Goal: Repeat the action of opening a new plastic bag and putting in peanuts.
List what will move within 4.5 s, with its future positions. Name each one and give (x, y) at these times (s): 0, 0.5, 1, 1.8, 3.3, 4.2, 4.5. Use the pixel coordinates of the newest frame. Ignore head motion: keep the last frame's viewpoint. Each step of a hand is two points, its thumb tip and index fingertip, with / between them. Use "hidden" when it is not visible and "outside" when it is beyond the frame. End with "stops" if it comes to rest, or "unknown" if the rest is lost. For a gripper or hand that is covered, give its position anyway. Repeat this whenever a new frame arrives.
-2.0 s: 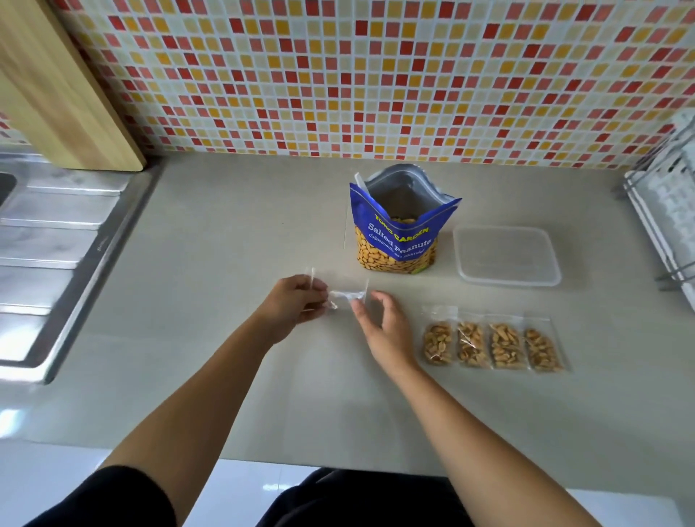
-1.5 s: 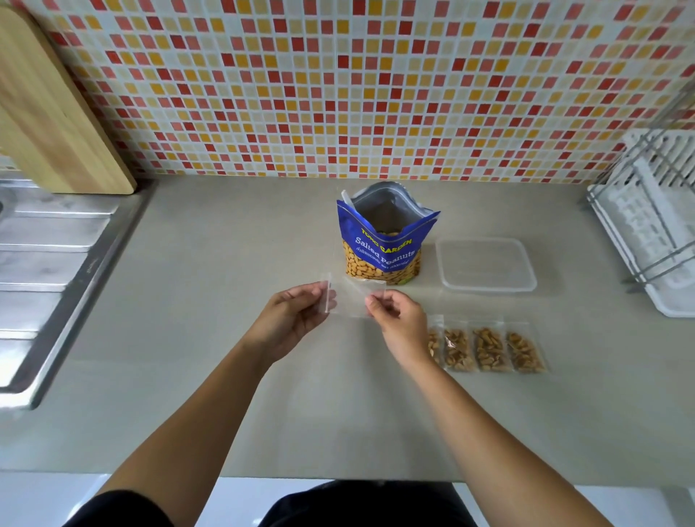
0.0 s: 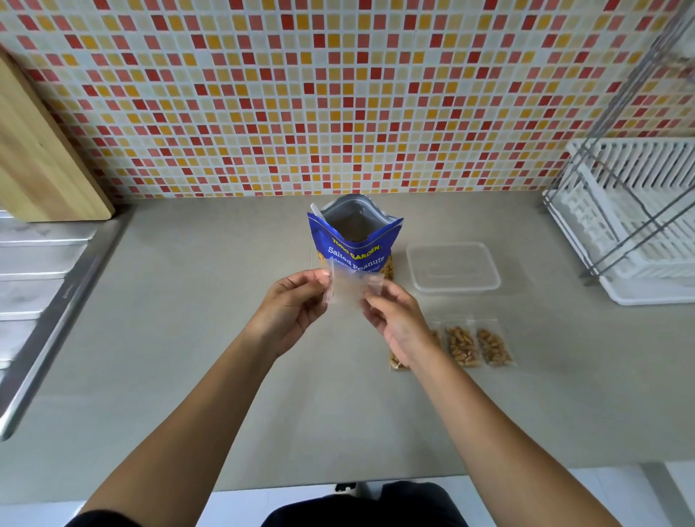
white plastic spoon: (317, 212) hidden hidden (322, 213) (348, 215) (314, 168) (325, 157)
small clear zip bag: (354, 287) (367, 220) (372, 201) (385, 201) (394, 215) (371, 210) (370, 205)
left hand: (326, 281)/(332, 276) (328, 211)/(336, 209) (343, 192)/(352, 191) (319, 198)/(306, 201) (321, 186)/(324, 197) (270, 140)/(277, 145) (291, 112)/(300, 126)
right hand: (364, 295)/(364, 283) (400, 211)/(400, 208) (351, 224)/(370, 159) (362, 210)/(378, 175) (371, 220)/(393, 188) (351, 220)/(370, 187) (346, 209)/(366, 184)

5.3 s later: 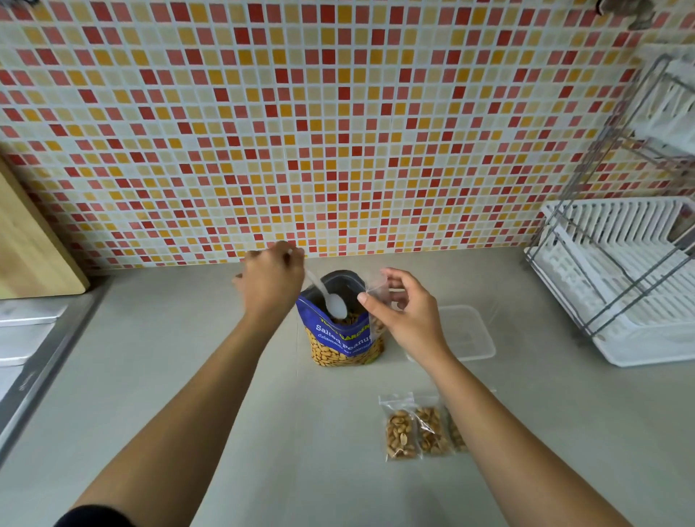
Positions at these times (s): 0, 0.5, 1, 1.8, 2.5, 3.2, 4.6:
white plastic spoon: (323, 290) (340, 299) (335, 293) (294, 257) (312, 237) (328, 299) (308, 300)
small clear zip bag: (379, 302) (378, 304) (381, 303) (367, 294) (355, 287) (378, 296) (384, 382)
left hand: (300, 250)/(300, 256) (326, 274)/(329, 288) (309, 262)/(315, 271) (255, 229)/(262, 232) (289, 189)/(296, 206) (316, 264)/(319, 270) (381, 394)/(379, 398)
right hand: (361, 296)/(380, 270) (361, 301)/(378, 274) (364, 301)/(380, 274) (348, 306)/(364, 271) (335, 296)/(351, 275) (361, 280)/(390, 274) (391, 359)/(398, 357)

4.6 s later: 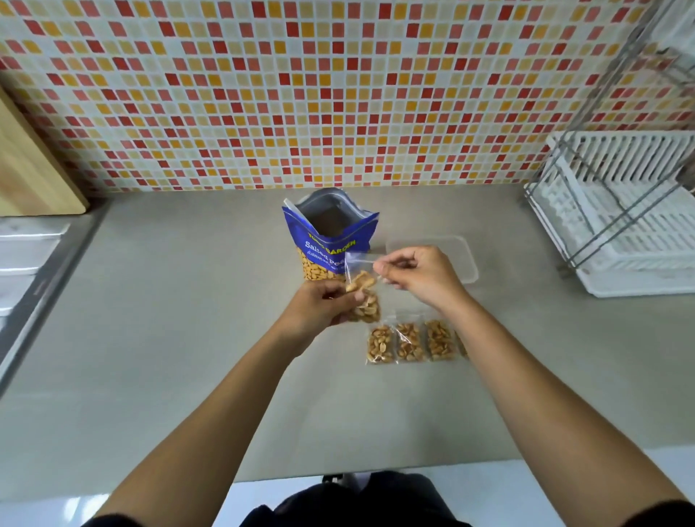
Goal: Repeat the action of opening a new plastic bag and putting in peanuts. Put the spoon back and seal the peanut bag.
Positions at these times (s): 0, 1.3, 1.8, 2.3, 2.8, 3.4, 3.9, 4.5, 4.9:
white plastic spoon: (293, 210) (306, 219) (303, 219) (265, 287) (268, 278) (266, 288) stops
small clear zip bag: (363, 289) (353, 337) stops
left hand: (361, 301)/(359, 305) (294, 197)/(290, 199) (269, 238)/(266, 234) (256, 313)/(260, 325) (262, 308)/(259, 313) (292, 229)/(287, 189) (281, 212)/(288, 208) (331, 212)/(330, 207) (368, 204)/(363, 207)
right hand: (371, 270)/(378, 267) (372, 227)/(370, 212) (377, 215)/(375, 214) (377, 219)/(376, 217) (377, 220)/(377, 219) (371, 226)/(371, 214) (370, 212)/(376, 212) stops

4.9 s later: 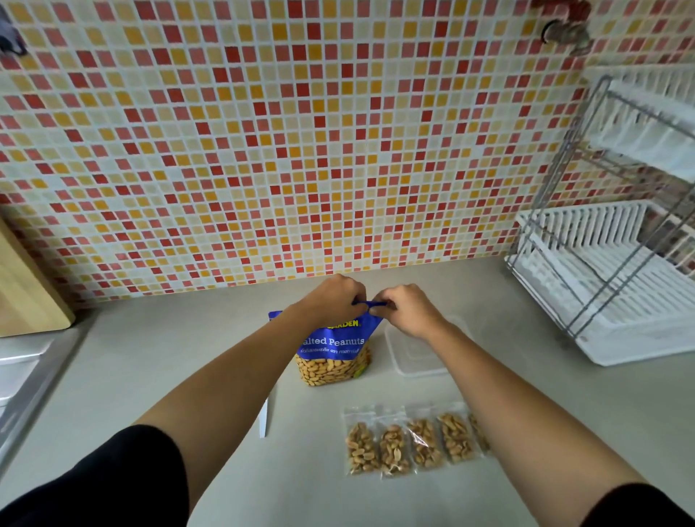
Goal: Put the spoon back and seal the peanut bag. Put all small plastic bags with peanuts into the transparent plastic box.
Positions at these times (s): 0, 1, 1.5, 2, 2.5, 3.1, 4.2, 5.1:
blue salted peanuts pouch: (332, 343) (327, 343) (327, 343) (326, 341) (319, 276) (313, 262) (315, 274) (315, 274)
small clear zip bag: (362, 442) (362, 442) (362, 442) (362, 442) (362, 442) (362, 442) (352, 393) (352, 376)
left hand: (365, 300)/(359, 302) (309, 307)/(303, 301) (283, 309)/(283, 302) (293, 331)/(295, 322) (287, 265)/(292, 259) (288, 267)/(278, 265) (340, 383)/(341, 378) (338, 354)/(339, 357)
right hand: (372, 310)/(371, 307) (370, 310)/(374, 310) (370, 309)/(376, 307) (357, 320)/(361, 311) (345, 258)/(346, 254) (345, 259)/(357, 254) (361, 377)/(359, 375) (363, 352)/(359, 355)

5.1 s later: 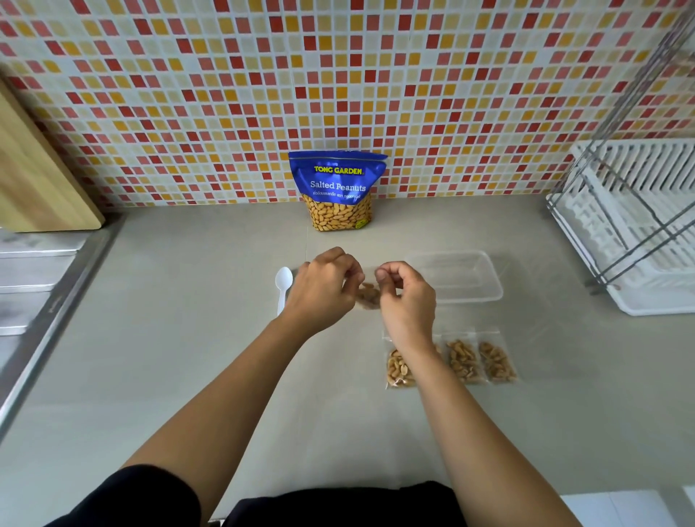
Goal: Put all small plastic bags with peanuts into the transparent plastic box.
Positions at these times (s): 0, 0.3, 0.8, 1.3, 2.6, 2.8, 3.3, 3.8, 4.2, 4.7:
small clear zip bag: (368, 291) (364, 297) (334, 339) (321, 362) (316, 356) stops
small clear zip bag: (399, 365) (399, 365) (399, 365) (399, 365) (364, 315) (366, 301) (368, 294) (360, 315) (350, 355) (351, 362)
small clear zip bag: (437, 348) (437, 348) (437, 348) (437, 348) (437, 348) (437, 348) (437, 348) (437, 348) (437, 348) (426, 358)
left hand: (356, 269)/(357, 273) (348, 278)/(337, 283) (327, 330)/(322, 334) (316, 326)/(302, 328) (366, 293)/(367, 294) (367, 279)/(365, 280) (350, 270)/(347, 271) (351, 326)/(348, 318) (344, 352)/(332, 354) (400, 329)/(393, 325)
right hand: (381, 270)/(377, 273) (379, 273)/(376, 275) (347, 310)/(347, 313) (359, 327)/(362, 318) (373, 295)/(373, 294) (374, 284)/(374, 284) (378, 273)/(376, 275) (369, 288)/(371, 290) (356, 333)/(362, 328) (439, 328)/(432, 314)

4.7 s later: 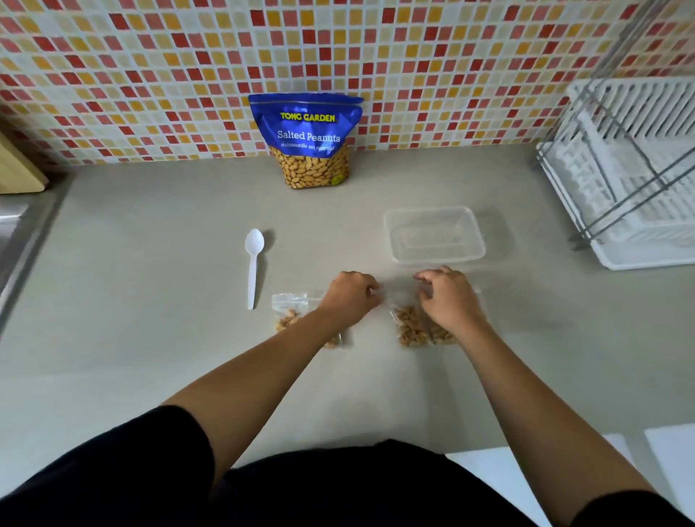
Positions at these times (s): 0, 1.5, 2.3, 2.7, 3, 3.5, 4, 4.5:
small clear zip bag: (408, 321) (350, 253) (358, 310) (358, 324) (365, 320) stops
small clear zip bag: (440, 331) (440, 331) (440, 331) (440, 331) (453, 317) (459, 310) (394, 291) (382, 275)
left hand: (380, 293)/(374, 288) (335, 223)/(336, 223) (349, 310)/(343, 306) (346, 311)/(336, 306) (402, 303)/(401, 293) (422, 293)/(420, 294) (379, 271)/(379, 268) (369, 240)/(367, 241)
right hand: (421, 290)/(415, 275) (361, 228)/(358, 229) (366, 274)/(368, 278) (375, 289)/(380, 283) (451, 287)/(445, 278) (444, 291)/(445, 286) (392, 267)/(392, 265) (387, 242)/(385, 244)

